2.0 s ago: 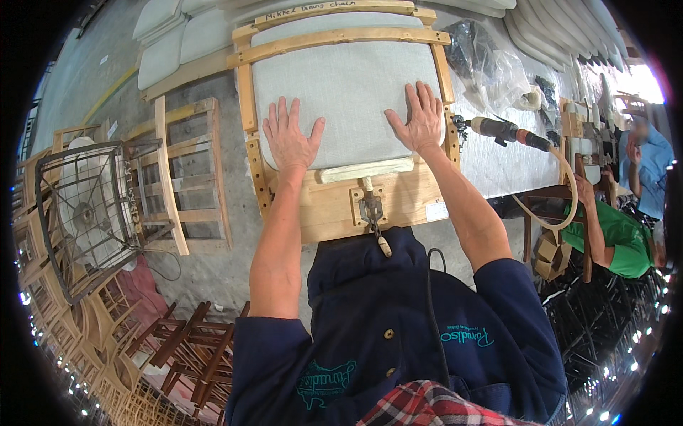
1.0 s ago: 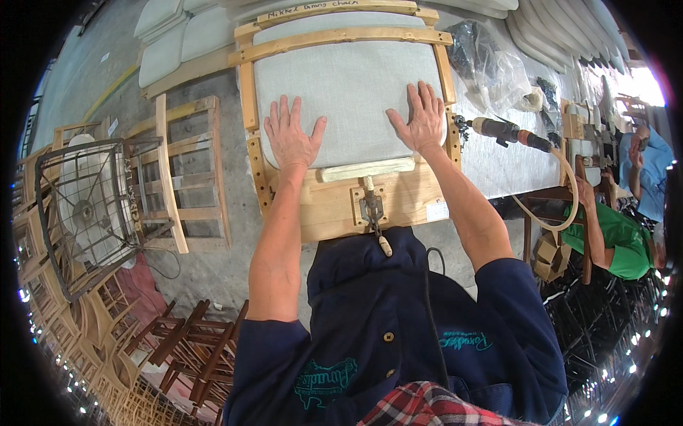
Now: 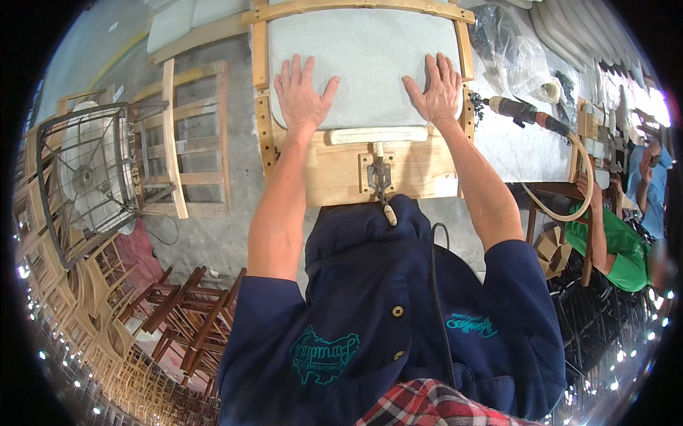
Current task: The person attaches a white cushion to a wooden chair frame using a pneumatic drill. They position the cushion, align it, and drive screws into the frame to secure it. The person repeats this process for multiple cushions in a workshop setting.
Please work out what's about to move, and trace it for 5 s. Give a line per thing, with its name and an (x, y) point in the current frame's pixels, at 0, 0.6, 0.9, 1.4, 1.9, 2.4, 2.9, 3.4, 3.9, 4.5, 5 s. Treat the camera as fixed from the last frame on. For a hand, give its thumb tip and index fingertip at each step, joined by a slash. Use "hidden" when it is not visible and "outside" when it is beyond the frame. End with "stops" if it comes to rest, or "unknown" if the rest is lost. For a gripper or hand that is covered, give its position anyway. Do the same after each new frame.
left hand: (338, 80)/(310, 58) (398, 115)/(379, 82) (398, 112)/(382, 76) (397, 104)/(381, 71) (398, 103)/(380, 71) (397, 103)/(381, 72) (398, 103)/(380, 71) (396, 103)/(380, 71) (399, 115)/(382, 74) (383, 143)/(398, 98) (382, 134)/(401, 94)
right hand: (404, 80)/(430, 55) (408, 87)/(427, 67) (405, 152)/(412, 138) (361, 208)/(363, 191) (389, 210)/(397, 191) (376, 227)/(386, 203) (375, 216)/(383, 217) (372, 211)/(384, 213) (379, 208)/(385, 205) (371, 207)/(378, 204) (366, 186)/(383, 177)

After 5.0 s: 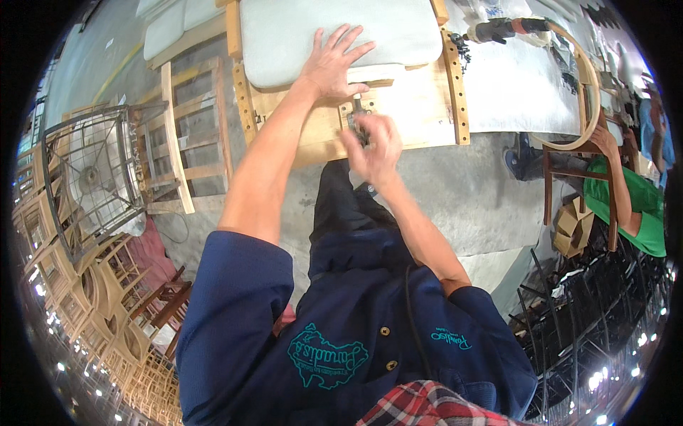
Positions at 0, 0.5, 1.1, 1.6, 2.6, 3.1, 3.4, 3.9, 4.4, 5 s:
metal toggle clamp with cream handle: (360, 126) (356, 109) (356, 110) (355, 108) (354, 122) (363, 121) (361, 119) (363, 111) stops
left hand: (364, 88)/(375, 44) (364, 81)/(373, 40) (365, 53)/(343, 16) (369, 50)/(345, 11) (367, 42)/(346, 11) (370, 35)/(351, 8) (350, 55)/(327, 29) (340, 73)/(314, 47) (343, 67)/(319, 51) outside/(563, 365)
right hand: (344, 130)/(358, 116) (346, 93)/(350, 84) (349, 85)/(352, 78) (344, 92)/(349, 85) (343, 81)/(355, 60) (350, 80)/(363, 58) (351, 78)/(364, 57) (345, 80)/(359, 53) (370, 40)/(391, 8) (370, 37)/(393, 7)

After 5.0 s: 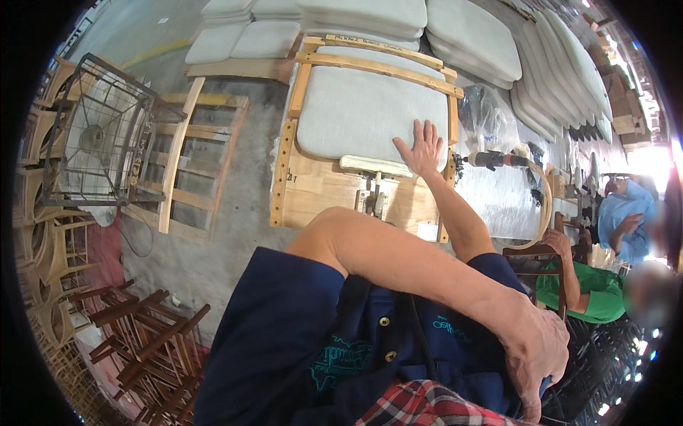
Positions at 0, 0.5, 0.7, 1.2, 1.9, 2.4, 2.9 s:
left hand: (522, 416)/(528, 377) (523, 421)/(526, 376) (522, 418)/(525, 370) (537, 359)/(516, 327) (508, 344)/(519, 316) (534, 333)/(529, 316) (548, 321)/(519, 314)

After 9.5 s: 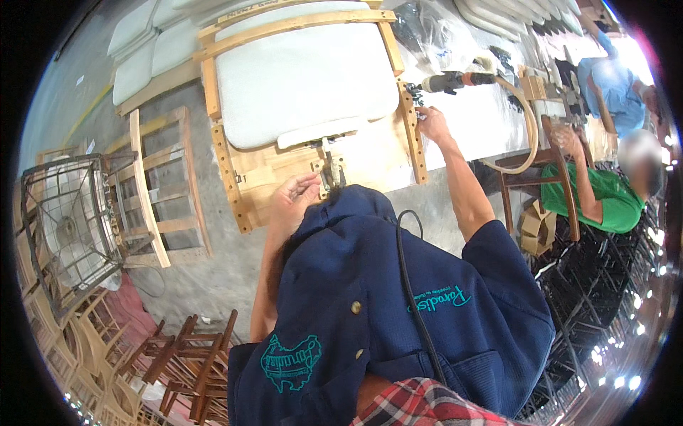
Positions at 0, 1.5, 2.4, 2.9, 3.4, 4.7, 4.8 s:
left hand: (316, 186)/(315, 175) (300, 187)/(299, 180) stops
right hand: (418, 120)/(415, 108) (420, 62)/(422, 55) (422, 61)/(426, 52) (426, 62)/(436, 57) (430, 65)/(435, 64) (431, 67)/(436, 61) (429, 66)/(433, 57)

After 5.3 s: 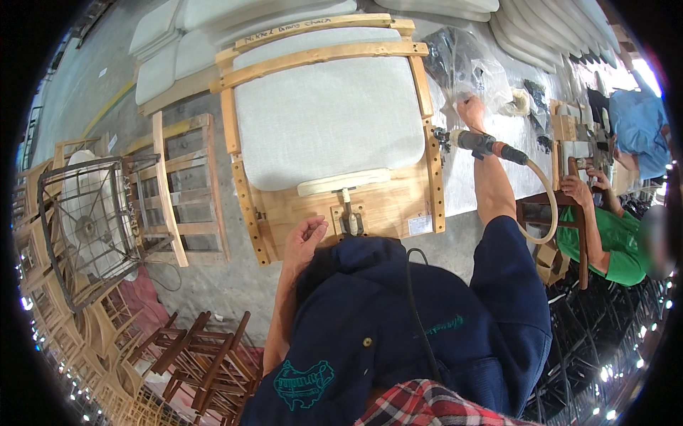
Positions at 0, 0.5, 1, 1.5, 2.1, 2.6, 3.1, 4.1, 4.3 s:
small black metal brackets: hidden (471, 102) (437, 118) (382, 146) (343, 108) stops
left hand: (322, 227)/(322, 218) (323, 227)/(323, 218) (327, 220)/(328, 212) (326, 221)/(327, 211) (320, 223)/(320, 213) (333, 135)/(324, 120) (335, 110)/(330, 102) (258, 83)/(246, 77) (258, 79)/(246, 67)
right hand: (460, 100)/(461, 97) (470, 101)/(470, 100) (489, 133)/(487, 135) (386, 148)/(386, 142) (346, 119)/(361, 90) (346, 118)/(364, 92) stops

